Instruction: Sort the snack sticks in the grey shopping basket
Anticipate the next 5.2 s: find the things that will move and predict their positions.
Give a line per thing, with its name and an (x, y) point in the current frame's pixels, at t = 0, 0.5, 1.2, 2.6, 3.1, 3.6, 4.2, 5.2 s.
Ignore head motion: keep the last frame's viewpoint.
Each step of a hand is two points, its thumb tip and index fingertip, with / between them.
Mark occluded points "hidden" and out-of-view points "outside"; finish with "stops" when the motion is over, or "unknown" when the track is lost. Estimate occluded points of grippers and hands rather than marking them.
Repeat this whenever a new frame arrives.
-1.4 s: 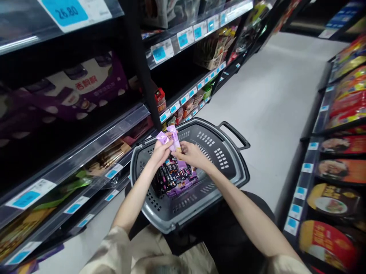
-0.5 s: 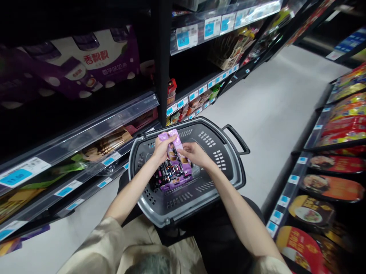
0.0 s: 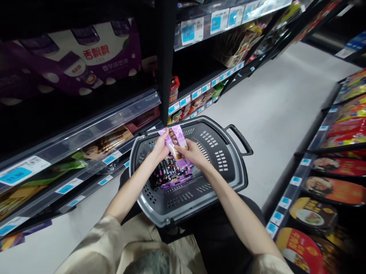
purple snack stick: (168, 140) (183, 133) (185, 136) (183, 134) (181, 137) (182, 138) (184, 140) (188, 131)
purple snack stick: (182, 143) (195, 136) (194, 137) (194, 136) (193, 138) (196, 141) (198, 140) (200, 140)
left hand: (172, 125)/(172, 131) (187, 141)/(184, 136) (188, 144)/(183, 137) (195, 152)/(187, 142) (186, 138)/(185, 140) (184, 137)/(183, 142) (184, 137)/(181, 141) (188, 142)/(182, 139)
right hand: (175, 147)/(177, 146) (182, 138)/(186, 137) (193, 132)/(189, 137) (188, 134)/(190, 136) (193, 129)/(190, 136) (185, 132)/(187, 135) (183, 135)/(187, 136) (188, 131)/(191, 133)

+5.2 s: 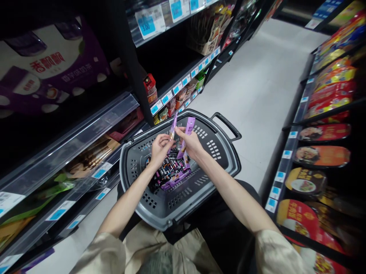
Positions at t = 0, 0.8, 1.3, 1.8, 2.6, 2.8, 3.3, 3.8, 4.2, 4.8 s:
purple snack stick: (173, 129) (174, 132) (181, 127) (180, 132) (180, 134) (181, 134) (180, 133) stops
purple snack stick: (186, 136) (186, 139) (182, 145) stops
left hand: (175, 141)/(169, 138) (171, 137)/(169, 137) (173, 140)/(165, 133) (168, 138)/(160, 134) (162, 134)/(161, 133) (163, 135)/(162, 134) (163, 135)/(163, 135) (162, 135)/(162, 136) (161, 135)/(160, 135) (158, 133)/(159, 136)
right hand: (172, 129)/(177, 130) (171, 134)/(177, 131) (171, 137)/(176, 134) (171, 139)/(182, 140) (171, 136)/(179, 139) (172, 135)/(179, 138) (171, 136)/(176, 137) (171, 136)/(173, 135) (177, 132)/(180, 131) (176, 131)/(178, 132)

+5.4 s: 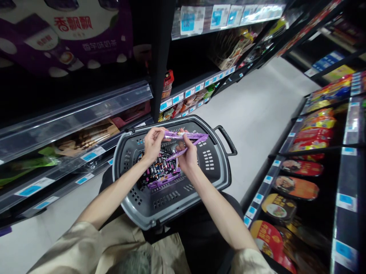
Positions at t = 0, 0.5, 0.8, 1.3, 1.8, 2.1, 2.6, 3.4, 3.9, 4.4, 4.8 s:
purple snack stick: (185, 135) (185, 137) (188, 134) (189, 132) (186, 132) (185, 132) (182, 133) (182, 135) (179, 134) (168, 125) (179, 134)
purple snack stick: (185, 150) (186, 148) (191, 141) (192, 142) (189, 143) (189, 144) (187, 144) (185, 145) (193, 140) (188, 125) (198, 136)
left hand: (165, 131)/(165, 133) (167, 130)/(171, 137) (179, 146)/(178, 141) (180, 144)/(174, 142) (183, 153)/(177, 147) (182, 155)/(178, 148) (179, 154)/(176, 148) (176, 153)/(179, 147) (184, 152)/(177, 147) (182, 145)/(171, 139) (188, 157)/(179, 148)
right hand: (185, 132)/(186, 129) (185, 130)/(186, 132) (183, 130)/(188, 131) (184, 129)/(187, 135) (179, 132)/(183, 136) (178, 133)/(181, 137) (176, 133)/(179, 137) (175, 134)/(182, 140) (191, 133)/(193, 134) (180, 133)/(179, 132) (194, 122)/(193, 137)

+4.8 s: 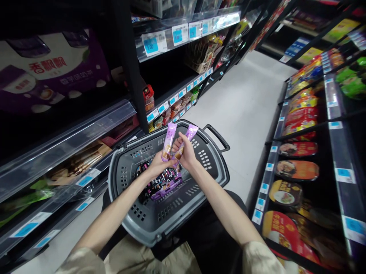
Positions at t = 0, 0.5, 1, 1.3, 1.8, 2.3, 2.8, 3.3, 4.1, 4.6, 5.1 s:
purple snack stick: (169, 142) (170, 143) (161, 139) (160, 140) (157, 138) (159, 137) (163, 136) (165, 135) (164, 137) (160, 138) (161, 139)
purple snack stick: (186, 141) (187, 142) (177, 135) (175, 135) (173, 132) (174, 134) (180, 135) (179, 135) (177, 137) (171, 135) (172, 139)
left hand: (180, 163)/(172, 155) (182, 164)/(173, 156) (176, 155)/(165, 152) (176, 156)/(166, 152) (174, 152)/(163, 150) (174, 152)/(165, 150) (176, 153)/(167, 151) (172, 146)/(171, 145) (165, 141)/(166, 144) (166, 143)/(162, 141) (168, 146)/(165, 141)
right hand: (179, 129)/(182, 143) (179, 130)/(182, 141) (170, 138)/(174, 137) (166, 144)/(170, 140) (167, 135)/(169, 137) (172, 130)/(172, 132) (180, 125)/(179, 127) (167, 133)/(169, 134) (166, 134)/(168, 136) (168, 134)/(167, 137) (164, 142)/(167, 138)

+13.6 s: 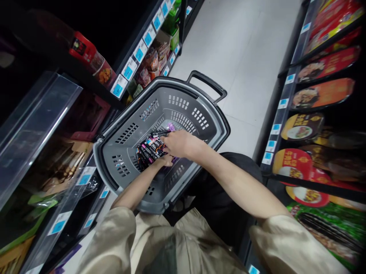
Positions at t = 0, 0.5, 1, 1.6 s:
purple snack stick: hidden hidden (176, 140) (161, 116)
left hand: (177, 162)/(176, 158) (172, 166)/(174, 165) (168, 137)/(170, 134) (157, 134)/(154, 123)
right hand: (165, 149)/(166, 143) (165, 150)/(166, 143) (176, 139)/(173, 129) (163, 98)/(164, 95)

